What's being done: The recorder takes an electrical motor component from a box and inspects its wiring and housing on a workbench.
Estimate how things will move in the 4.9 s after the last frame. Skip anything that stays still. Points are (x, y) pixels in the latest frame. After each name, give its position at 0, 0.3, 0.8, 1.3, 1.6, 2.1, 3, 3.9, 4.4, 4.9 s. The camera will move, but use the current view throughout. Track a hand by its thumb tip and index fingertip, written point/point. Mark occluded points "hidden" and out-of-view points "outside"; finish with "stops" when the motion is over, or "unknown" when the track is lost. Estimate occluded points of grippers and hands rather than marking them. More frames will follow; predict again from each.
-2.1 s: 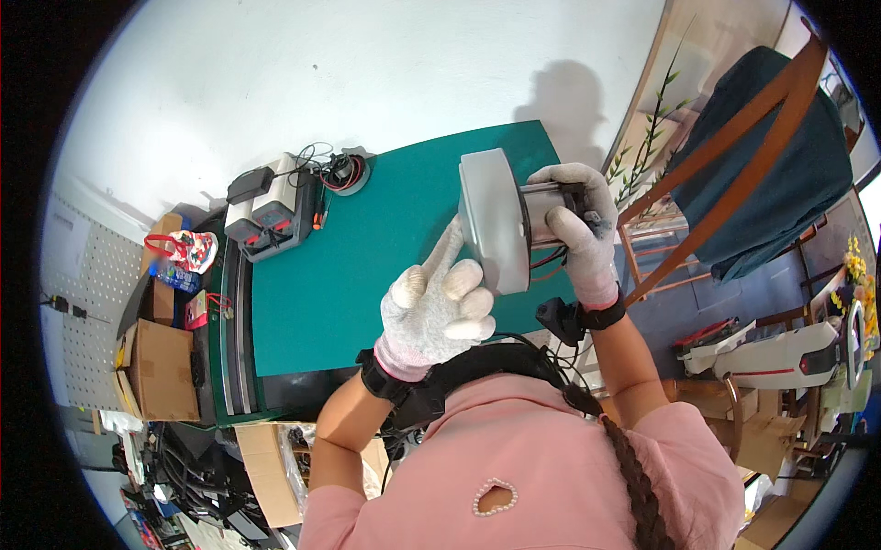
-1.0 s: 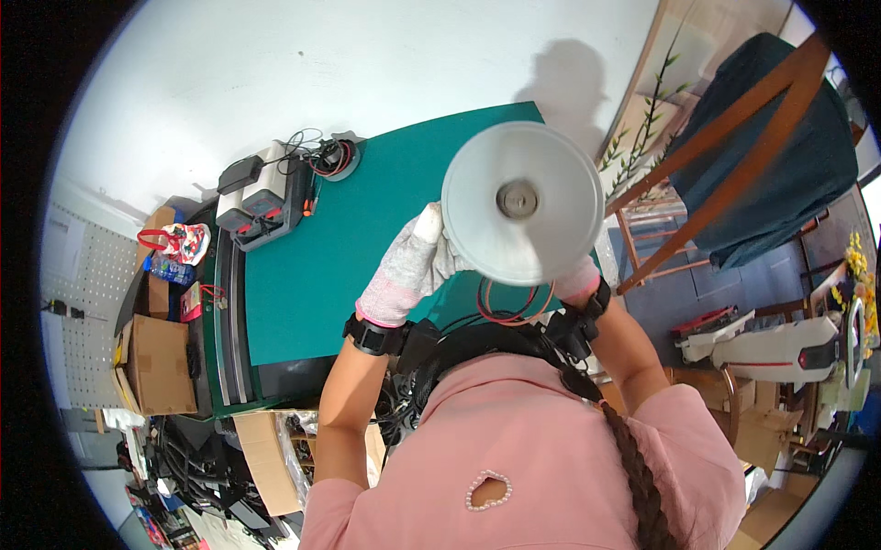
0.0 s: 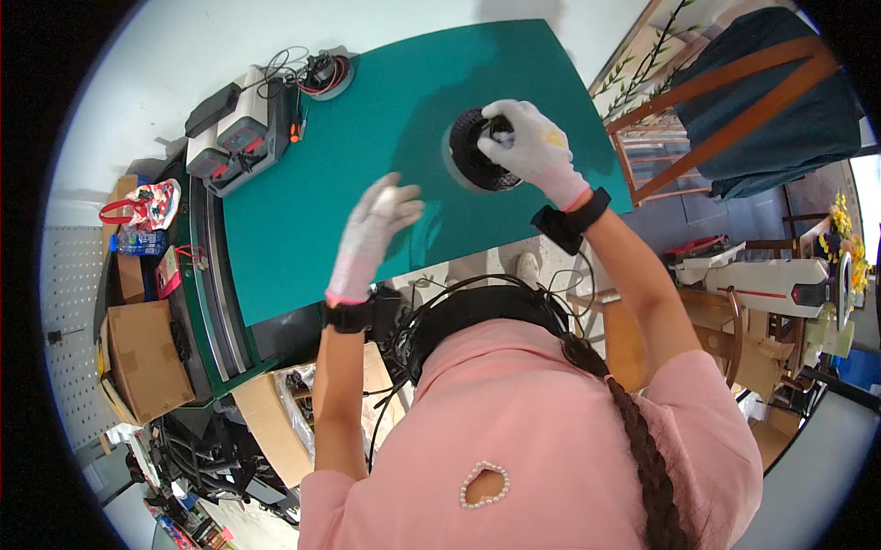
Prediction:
round gray and black motor with wires: (483, 150) (491, 185) (494, 196) (493, 193) (496, 195) (491, 202) (502, 180) (495, 194) (476, 210) (480, 208)
left hand: (391, 193)/(400, 179) (297, 262)/(309, 255) (288, 276)/(301, 268) (338, 225)/(351, 221) (372, 206)/(377, 209) (377, 225)/(383, 228) (381, 216)/(391, 218) (503, 197)/(490, 171) (458, 195)/(442, 217) (459, 164)/(460, 154)
right hand: (490, 135)/(495, 110) (485, 183)/(481, 163) (491, 195)/(485, 172) (561, 170)/(567, 157) (608, 178)/(610, 185) (594, 153)/(604, 166) (447, 199)/(448, 196) (504, 231)/(494, 223) (499, 188)/(482, 182) (483, 186)/(472, 161)

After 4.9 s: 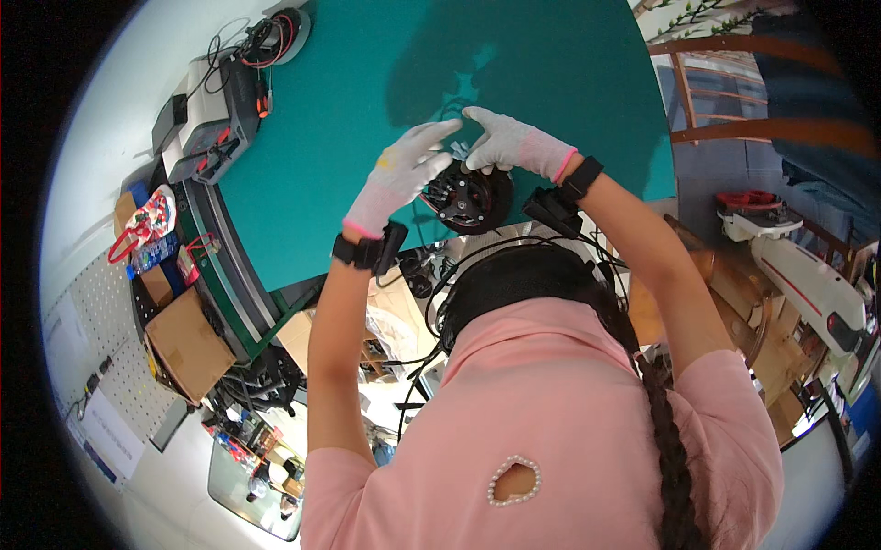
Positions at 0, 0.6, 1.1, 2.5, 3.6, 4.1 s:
round gray and black motor with wires: (469, 194) (472, 194) (474, 195) (477, 190) (473, 191) (363, 98)
left hand: (438, 145)/(441, 125) (479, 152)/(486, 145) (478, 171)/(483, 162) (427, 133)/(430, 125) (455, 221)/(478, 179) (344, 120)/(351, 71)
right hand: (472, 167)/(466, 119) (506, 171)/(505, 163) (503, 181)/(503, 175) (498, 169)/(515, 166) (632, 140)/(639, 130) (605, 137)/(603, 75)

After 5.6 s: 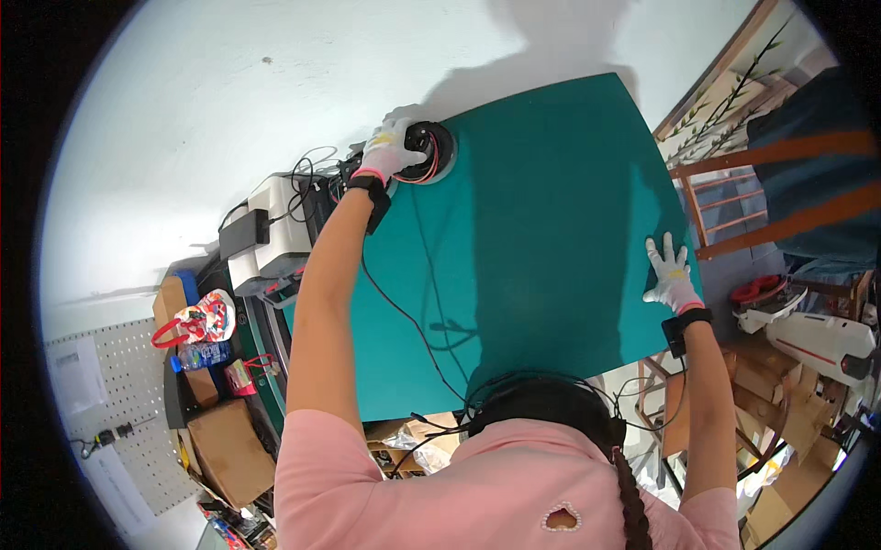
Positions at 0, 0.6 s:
left hand: (418, 158)/(407, 123) (389, 452)/(380, 452)

